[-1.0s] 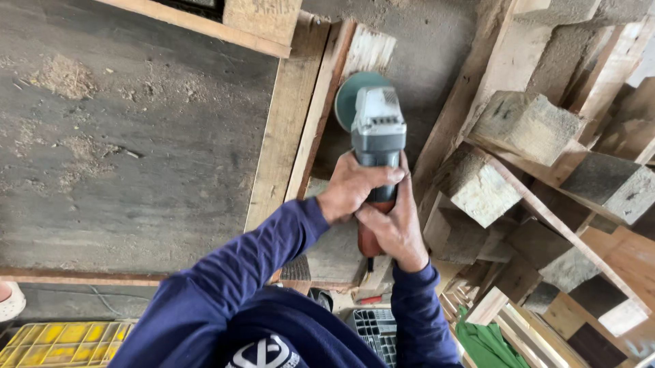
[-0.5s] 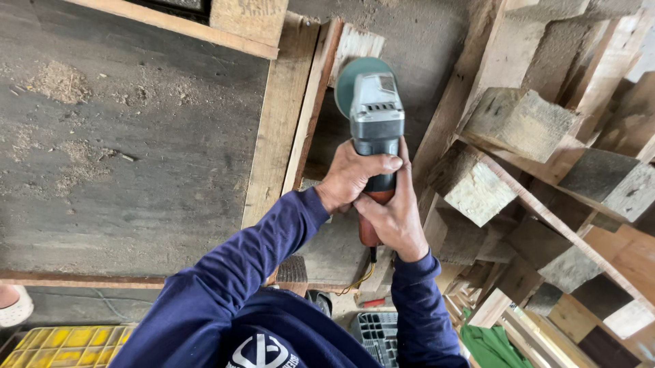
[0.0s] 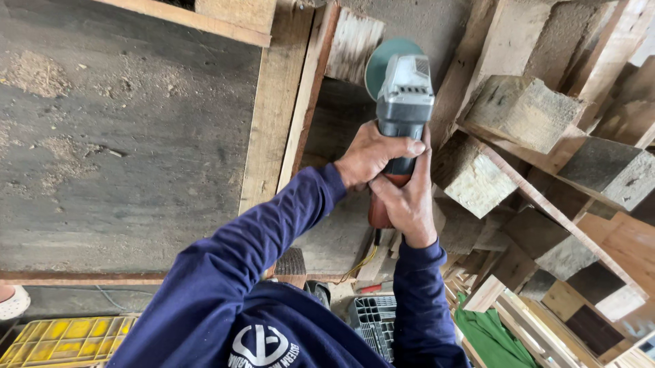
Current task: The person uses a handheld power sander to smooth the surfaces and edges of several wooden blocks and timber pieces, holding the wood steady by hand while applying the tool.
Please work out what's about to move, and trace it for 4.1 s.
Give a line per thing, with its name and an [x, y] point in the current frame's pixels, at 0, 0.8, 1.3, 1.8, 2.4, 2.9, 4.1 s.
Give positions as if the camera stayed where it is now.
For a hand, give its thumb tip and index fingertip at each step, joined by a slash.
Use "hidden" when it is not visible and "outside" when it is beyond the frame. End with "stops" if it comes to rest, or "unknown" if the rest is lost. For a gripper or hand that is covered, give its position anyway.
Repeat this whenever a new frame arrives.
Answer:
grey and orange angle grinder with green sanding disc: [401, 122] [397, 107] [397, 105] [402, 94] [380, 123] [381, 112] [419, 137]
left hand: [417, 151]/[417, 138] [416, 134]/[413, 129] [418, 122]/[418, 118] [419, 117]/[419, 112] [398, 146]/[397, 136] [402, 132]/[402, 122] [436, 163]/[433, 151]
right hand: [376, 179]/[420, 124] [380, 172]/[406, 120] [379, 162]/[416, 95] [377, 158]/[419, 97] [365, 180]/[398, 118] [367, 165]/[400, 100] [395, 198]/[425, 144]

